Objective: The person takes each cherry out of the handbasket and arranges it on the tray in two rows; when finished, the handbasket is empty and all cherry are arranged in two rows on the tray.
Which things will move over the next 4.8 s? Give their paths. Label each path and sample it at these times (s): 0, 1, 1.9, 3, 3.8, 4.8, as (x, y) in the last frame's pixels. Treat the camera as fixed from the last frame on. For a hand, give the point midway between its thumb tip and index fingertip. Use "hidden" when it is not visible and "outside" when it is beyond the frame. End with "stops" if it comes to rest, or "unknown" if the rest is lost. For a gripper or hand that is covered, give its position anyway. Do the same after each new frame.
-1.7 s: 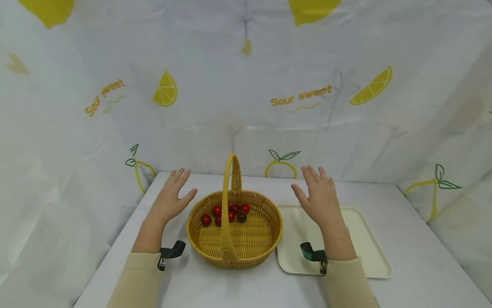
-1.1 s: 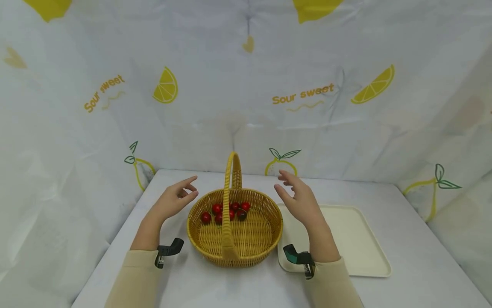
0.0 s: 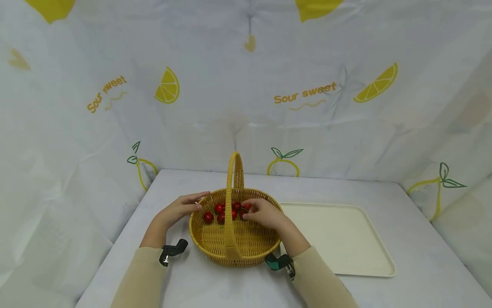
red cherry: (243, 213) (242, 212) (261, 193) (288, 196) (284, 206) (284, 207)
right hand: (248, 212) (246, 215) (266, 196) (294, 198) (289, 209) (287, 189)

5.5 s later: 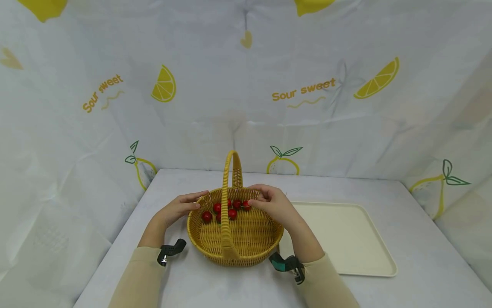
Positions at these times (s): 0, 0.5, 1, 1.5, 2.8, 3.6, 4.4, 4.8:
red cherry: (232, 214) (232, 214) (231, 214) (232, 215) (247, 206) (246, 243) (243, 239) (247, 221)
right hand: (254, 197) (244, 201) (237, 212) (236, 217) (253, 209) (265, 215) (248, 245) (251, 225)

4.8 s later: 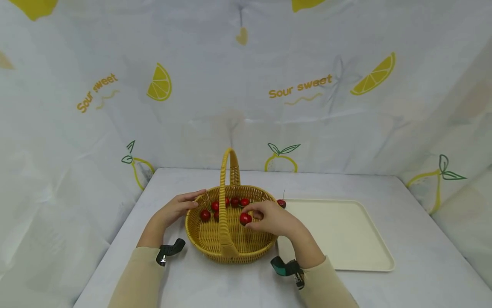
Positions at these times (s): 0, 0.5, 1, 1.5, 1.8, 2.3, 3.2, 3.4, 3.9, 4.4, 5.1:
red cherry: (245, 219) (275, 196) (301, 195) (298, 204) stops
red cherry: (244, 202) (244, 202) (244, 202) (244, 202) (244, 202) (244, 202) (244, 202) (244, 202) (245, 205) (243, 205) (271, 188)
right hand: (250, 223) (280, 200) (307, 197) (303, 206) (304, 204) (300, 187) (257, 194) (250, 197) (249, 209) (247, 208) (276, 190)

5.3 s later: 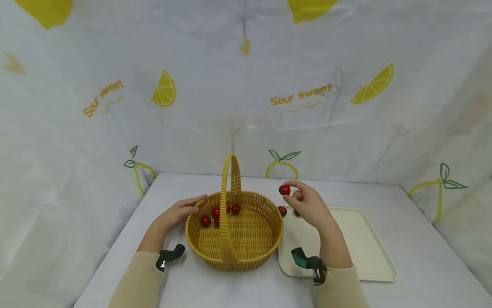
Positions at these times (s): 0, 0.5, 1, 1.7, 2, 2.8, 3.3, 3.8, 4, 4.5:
red cherry: (284, 190) (311, 188) (324, 202) (319, 210) stops
right hand: (290, 192) (318, 189) (329, 202) (326, 212) (326, 207) (297, 187) (278, 183) (246, 189) (239, 195) (239, 208)

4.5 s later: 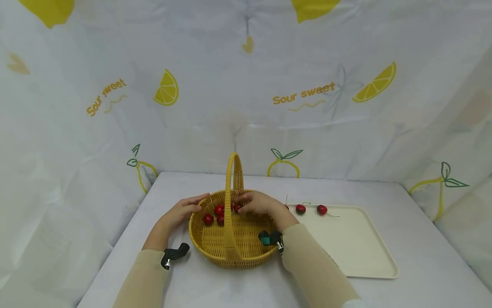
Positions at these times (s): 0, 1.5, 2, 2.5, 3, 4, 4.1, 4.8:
red cherry: (237, 208) (234, 208) (246, 203) (265, 199) (287, 193) (338, 196) (340, 197) (347, 208)
right hand: (241, 206) (237, 212) (251, 208) (271, 203) (291, 196) (344, 196) (346, 197) (353, 210)

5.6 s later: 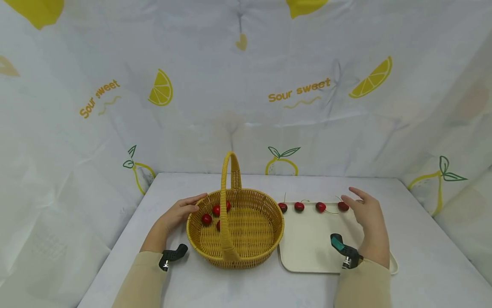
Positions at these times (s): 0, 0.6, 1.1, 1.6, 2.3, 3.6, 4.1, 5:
red cherry: (219, 226) (219, 226) (219, 226) (219, 226) (219, 226) (220, 226) (223, 222) (259, 212)
right hand: (354, 191) (328, 176) (303, 178) (277, 187) (234, 208) (227, 230) (230, 223) (263, 215)

